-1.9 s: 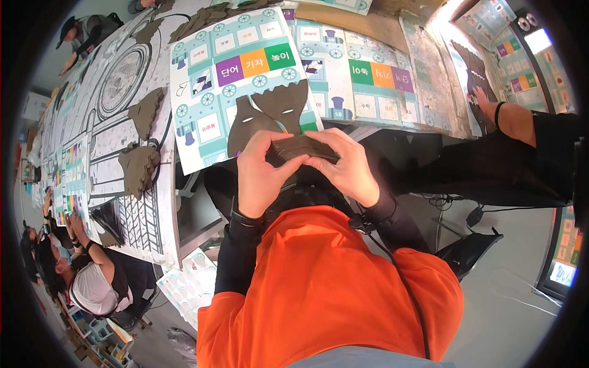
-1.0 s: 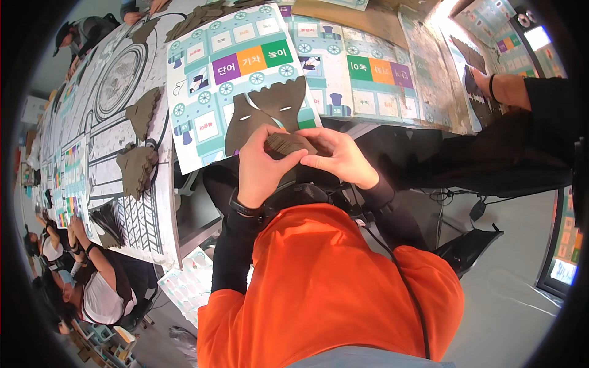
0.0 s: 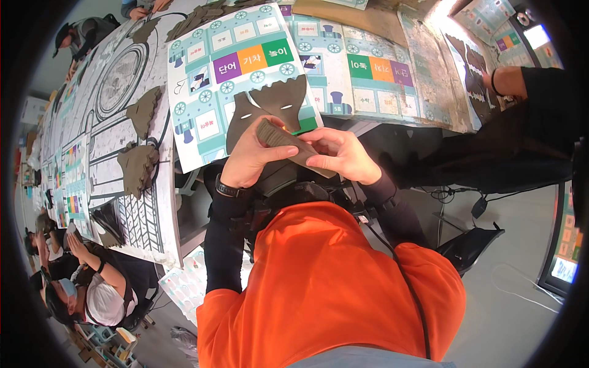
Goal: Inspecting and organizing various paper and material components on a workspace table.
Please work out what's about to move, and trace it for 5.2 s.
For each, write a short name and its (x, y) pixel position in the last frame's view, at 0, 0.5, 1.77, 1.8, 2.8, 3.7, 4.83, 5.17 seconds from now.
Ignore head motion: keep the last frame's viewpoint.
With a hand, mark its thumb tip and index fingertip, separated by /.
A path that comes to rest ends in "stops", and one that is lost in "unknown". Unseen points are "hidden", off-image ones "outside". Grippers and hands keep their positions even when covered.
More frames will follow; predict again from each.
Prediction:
stack of brown scalloped cutouts: (293, 146) (291, 133) (290, 139) (289, 139) (288, 133) (287, 137) (292, 139) (288, 143)
left hand: (293, 151)/(285, 125) (303, 137)/(281, 113) (301, 148)/(293, 126) (300, 151)/(294, 127) (281, 132)/(285, 125) (284, 138)/(282, 131) (302, 149)/(289, 127) (294, 149)/(288, 130)
right hand: (310, 163)/(301, 140) (308, 152)/(303, 130) (305, 158)/(302, 141) (305, 159)/(302, 142) (308, 144)/(301, 136) (310, 146)/(300, 135) (310, 153)/(303, 136) (312, 161)/(305, 143)

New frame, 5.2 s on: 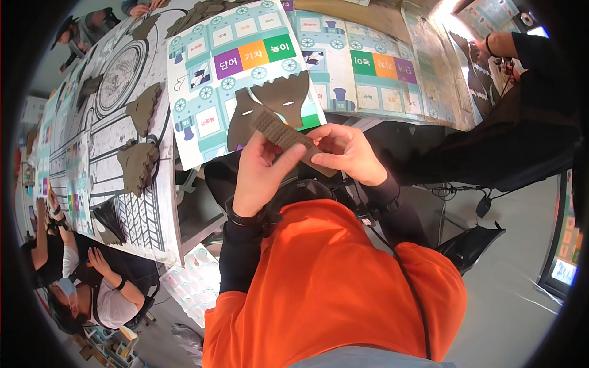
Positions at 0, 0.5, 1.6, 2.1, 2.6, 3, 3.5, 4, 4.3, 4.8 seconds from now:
stack of brown scalloped cutouts: (291, 140) (302, 149) (301, 136) (309, 133) (332, 114) (345, 110) (382, 110) (397, 114) (406, 120) (397, 103)
printed word-train sheet: (77, 182) (77, 182) (77, 182) (77, 182) (77, 182) (204, 84) (100, 41) outside outside outside
left hand: (297, 146)/(290, 127) (259, 125)/(280, 128) (294, 149)/(287, 134) (298, 142)/(293, 136) (216, 169)/(216, 165) (163, 152)/(168, 146) (57, 161)/(57, 159) outside outside outside
right hand: (315, 159)/(308, 140) (318, 163)/(311, 145) (321, 143)/(311, 133) (326, 139)/(314, 134) (351, 129)/(344, 122) (362, 125)/(356, 116) (392, 126)/(388, 115) (407, 131)/(400, 123) (412, 138)/(408, 132) (405, 123)/(402, 119)

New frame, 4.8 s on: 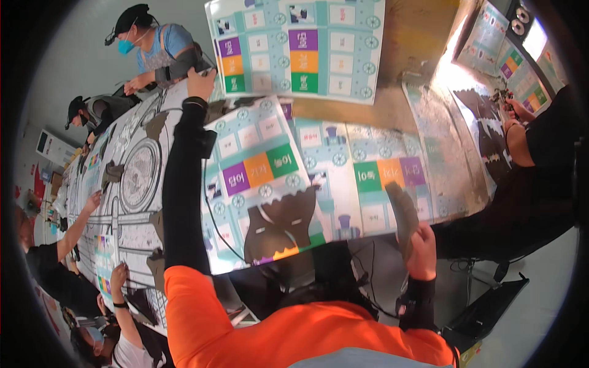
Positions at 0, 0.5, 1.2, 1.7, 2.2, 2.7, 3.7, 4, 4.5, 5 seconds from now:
stack of brown scalloped cutouts: (403, 213) (306, 250) (279, 286) (282, 277) (296, 241) (341, 227) (352, 218) (354, 214) (344, 233) (322, 272)
small bunch of brown scalloped cutouts: hidden hidden hidden hidden (269, 213) (210, 97) (221, 107) stops
left hand: (212, 69)/(189, 67) (273, 289)/(271, 263) (278, 296)/(277, 281) (274, 285)/(280, 275) (276, 246)/(271, 241) (209, 105)/(218, 107) (351, 221)/(351, 207) (350, 217)/(347, 207) (348, 238)/(336, 219) (326, 274)/(309, 263)
right hand: (411, 233)/(408, 229) (328, 268)/(325, 256) (301, 293)/(291, 284) (301, 285)/(291, 278) (300, 256)/(301, 241) (349, 235)/(347, 220) (364, 200)/(357, 194) (365, 202)/(359, 192) (354, 240)/(352, 226) (336, 280)/(332, 262)

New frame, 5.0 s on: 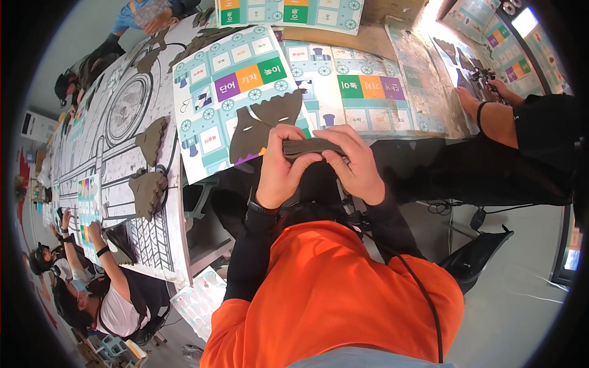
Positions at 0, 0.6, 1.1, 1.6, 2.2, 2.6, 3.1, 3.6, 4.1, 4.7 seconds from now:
stack of brown scalloped cutouts: (311, 147) (305, 156) (299, 163) (296, 168) (290, 161) (288, 168) (289, 162) (288, 163) (288, 161) (316, 113)
left hand: (314, 155)/(298, 140) (299, 162)/(291, 147) (296, 172)/(293, 158) (290, 175)/(285, 160) (292, 167)/(284, 158) (283, 169)/(281, 161) (284, 164)/(276, 157) (284, 164)/(277, 153) (289, 167)/(278, 153) (281, 150)/(269, 127)
right hand: (326, 154)/(321, 132) (311, 166)/(317, 145) (307, 183)/(308, 163) (309, 177)/(305, 157) (302, 170)/(299, 156) (303, 174)/(301, 166) (302, 167)/(298, 153) (304, 167)/(295, 155) (305, 165)/(300, 154) (325, 110)/(328, 105)

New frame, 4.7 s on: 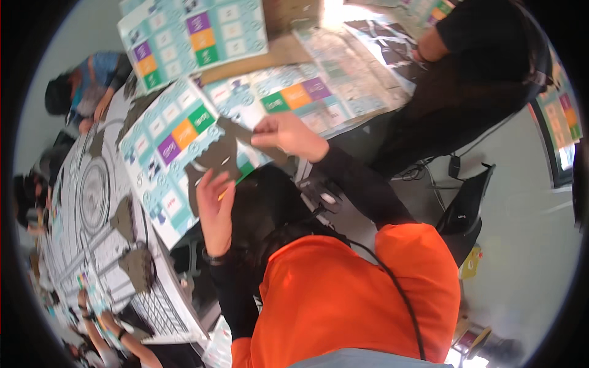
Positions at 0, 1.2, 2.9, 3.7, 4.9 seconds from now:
stack of brown scalloped cutouts: (253, 143) (332, 44) hidden hidden hidden
small bundle of brown strips: hidden hidden hidden (157, 90) (139, 95)
left hand: (234, 189)/(216, 171) (216, 242)/(215, 236) (196, 257)/(195, 254) (192, 256)/(199, 254) (200, 259)/(194, 254)
right hand: (260, 136)/(262, 130) (334, 44)/(344, 44) (207, 101)/(208, 89) (167, 89)/(162, 87) (144, 93)/(143, 87)

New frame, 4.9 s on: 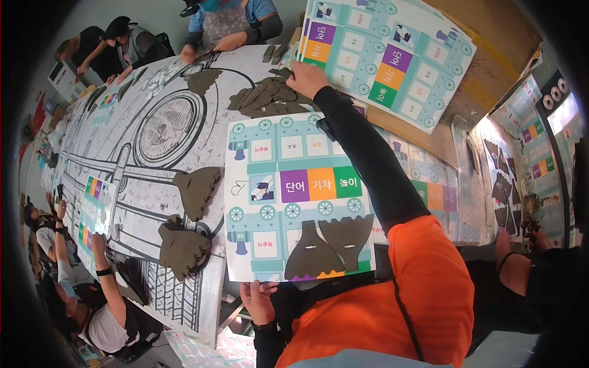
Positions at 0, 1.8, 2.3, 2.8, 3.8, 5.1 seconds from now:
small bundle of brown strips: (285, 75) (242, 74) (375, 244) (329, 309) (333, 299) (324, 294)
left hand: (255, 282)/(251, 272) (266, 270)/(263, 262) (272, 282)/(255, 274) (321, 300)/(313, 291) (337, 293)/(331, 283) (343, 301)/(326, 275)
right hand: (293, 77)/(295, 70) (239, 78)/(239, 78) (368, 257)/(363, 234) (328, 312)/(321, 296) (338, 275)/(317, 282) (325, 304)/(327, 276)

